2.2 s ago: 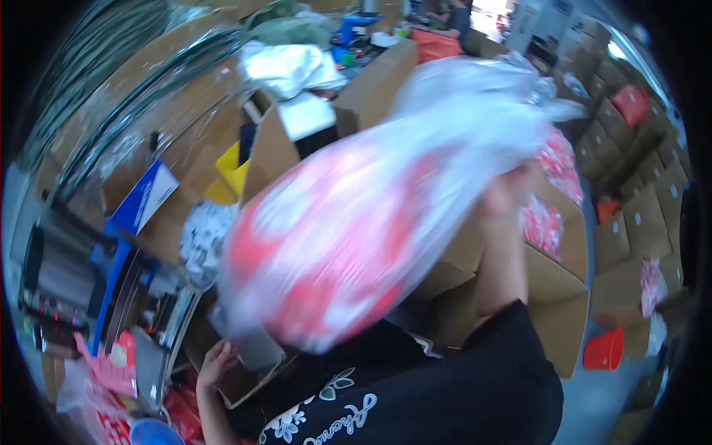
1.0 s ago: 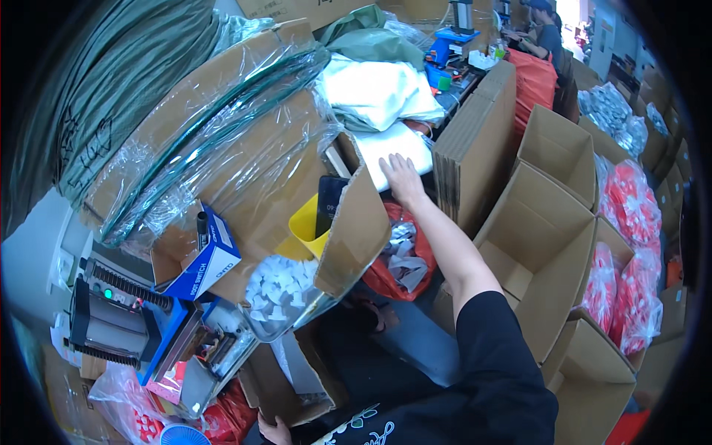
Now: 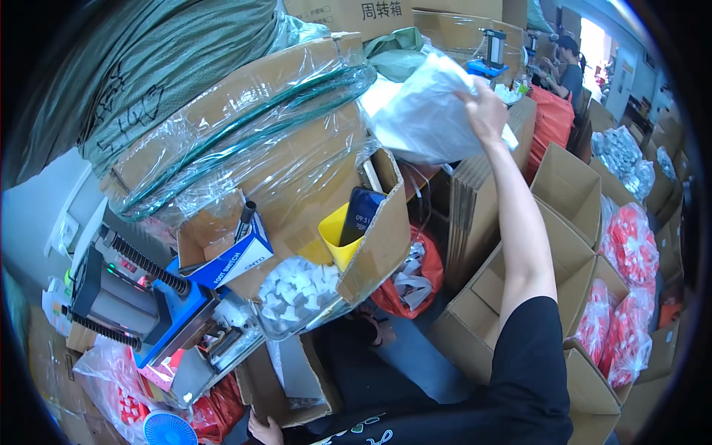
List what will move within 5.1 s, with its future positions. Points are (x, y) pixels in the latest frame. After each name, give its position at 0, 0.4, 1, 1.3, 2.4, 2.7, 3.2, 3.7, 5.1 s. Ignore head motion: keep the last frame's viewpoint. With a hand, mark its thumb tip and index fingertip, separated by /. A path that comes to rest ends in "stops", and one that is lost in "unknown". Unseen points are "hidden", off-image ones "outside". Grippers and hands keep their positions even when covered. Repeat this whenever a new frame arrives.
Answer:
stack of white translucent plastic bags: (428, 115) (506, 87) (337, 380) outside outside (262, 431) (295, 420) (301, 428) outside
left hand: (268, 416)/(253, 408) (272, 414)/(252, 405) (281, 408)/(301, 395) (247, 437)/(255, 426) outside/(261, 441) outside/(278, 444) outside/(254, 441) outside outside/(274, 438)
right hand: (457, 91)/(467, 78) (576, 93)/(588, 80) (553, 271)/(549, 227) (320, 424)/(310, 424) (307, 435)/(285, 440) (308, 386)/(301, 372) (417, 348)/(406, 333) (422, 339)/(419, 325) (326, 370)/(313, 371)

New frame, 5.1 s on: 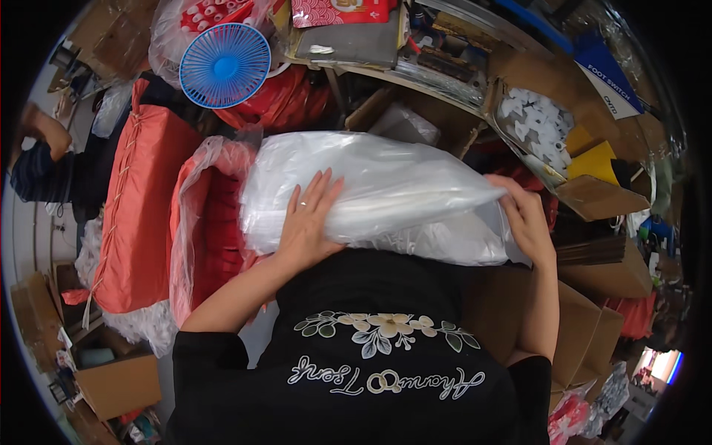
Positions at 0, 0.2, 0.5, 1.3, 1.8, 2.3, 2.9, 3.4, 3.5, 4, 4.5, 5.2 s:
stack of white translucent plastic bags: (384, 198) (390, 200) (393, 181) (391, 195) (451, 31) (458, 173) (383, 345) (485, 242) (532, 235) (591, 166) (556, 394) (147, 444)
left hand: (337, 237)/(342, 180) (312, 195)/(329, 168) (315, 126)/(319, 111) (270, 162)/(284, 146) unknown
right hand: (504, 197)/(491, 182) (508, 175)/(496, 162) (504, 167)/(504, 138) (535, 189)/(521, 166) unknown

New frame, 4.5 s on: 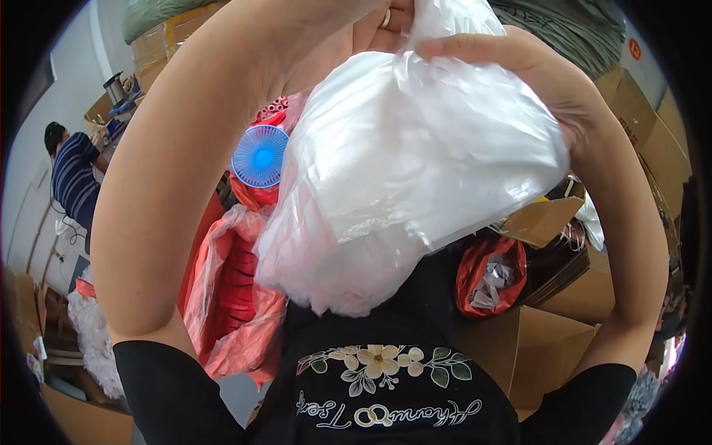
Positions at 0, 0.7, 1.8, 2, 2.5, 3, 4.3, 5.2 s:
stack of white translucent plastic bags: (406, 167) (302, 178) (329, 276) (321, 289) (353, 256) (369, 256) (361, 246) (347, 258)
left hand: outside/(436, 17) (220, 44)/(272, 67) (271, 218)/(275, 215) (273, 227)/(275, 224) (313, 212)/(317, 213) (331, 227)/(332, 231) (323, 235)/(334, 226) (331, 284)/(337, 280)
right hand: (441, 32)/(417, 49) outside (429, 209)/(419, 205) (409, 245)/(403, 247) (397, 213)/(391, 218) (401, 209)/(394, 212) (377, 229)/(376, 186) (368, 220)/(352, 212)

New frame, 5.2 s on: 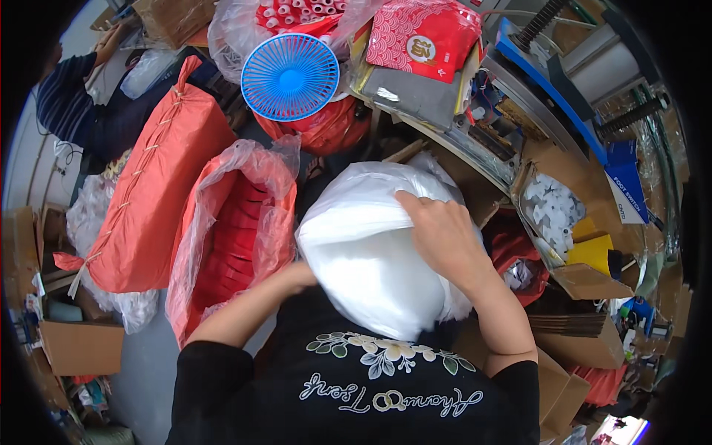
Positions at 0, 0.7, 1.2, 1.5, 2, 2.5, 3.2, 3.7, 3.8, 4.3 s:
stack of white translucent plastic bags: (378, 247) (389, 249) (394, 245) (410, 236) (394, 224) (390, 224) (401, 245) (418, 241) (418, 240) (418, 250)
left hand: (350, 267)/(358, 255) (340, 185)/(375, 155) (371, 174)/(383, 156) (381, 157)/(384, 149) (368, 146)/(368, 153) (355, 149)/(362, 148) (333, 225)/(347, 200) (342, 213)/(355, 191) (342, 218)/(359, 193) (351, 222)/(370, 193)
right hand: (423, 219)/(404, 198) (411, 169)/(408, 169) (411, 211)/(412, 173) (409, 316)/(407, 308) (431, 265)/(407, 259) (416, 261)/(404, 250) (439, 288)/(427, 281) (412, 295)/(428, 257) (385, 278)/(390, 233) (416, 237)/(399, 200)

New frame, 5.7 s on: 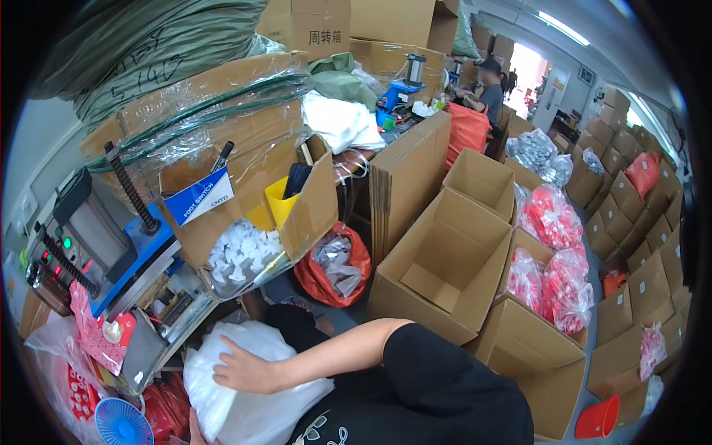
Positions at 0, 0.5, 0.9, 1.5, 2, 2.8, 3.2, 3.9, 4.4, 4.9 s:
stack of white translucent plastic bags: (250, 386) (239, 401) (234, 399) stops
left hand: (206, 432)/(193, 410) (194, 431)/(152, 411) (186, 394)/(164, 373) (183, 407)/(180, 376) (183, 391)/(174, 379) (192, 410)/(188, 391) (182, 393)/(181, 391) (183, 393)/(185, 400) (180, 395)/(183, 399) (191, 393)/(171, 382)
right hand: (233, 379)/(227, 376) (180, 387)/(182, 385) (185, 390)/(181, 388) (197, 354)/(184, 361) (184, 365)/(174, 371) (222, 360)/(190, 362) (196, 356)/(181, 359) (206, 362)/(177, 362) (218, 391)/(172, 377) (188, 363)/(171, 371)

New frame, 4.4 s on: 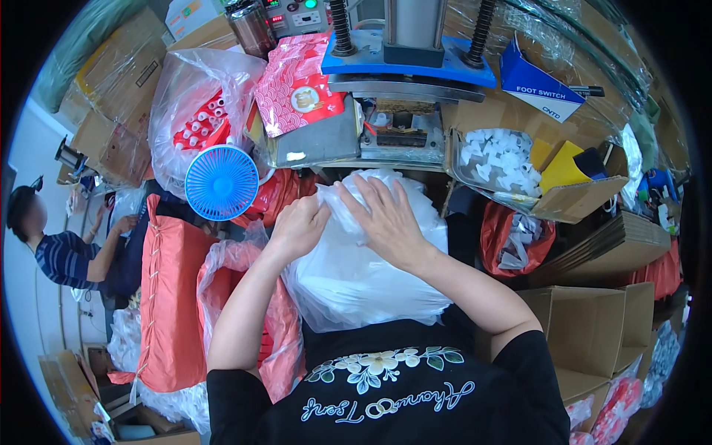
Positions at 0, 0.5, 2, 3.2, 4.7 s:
stack of white translucent plastic bags: (367, 254) (372, 257) (339, 235) (347, 247) (330, 243)
left hand: (328, 206)/(322, 210) (344, 216)/(330, 187) (259, 193)/(264, 186) (261, 237)/(260, 229) (299, 276)/(265, 257)
right hand: (363, 234)/(342, 187) (370, 191)/(347, 181) (380, 279)/(381, 279) (358, 302)/(332, 296) (360, 190)/(358, 177)

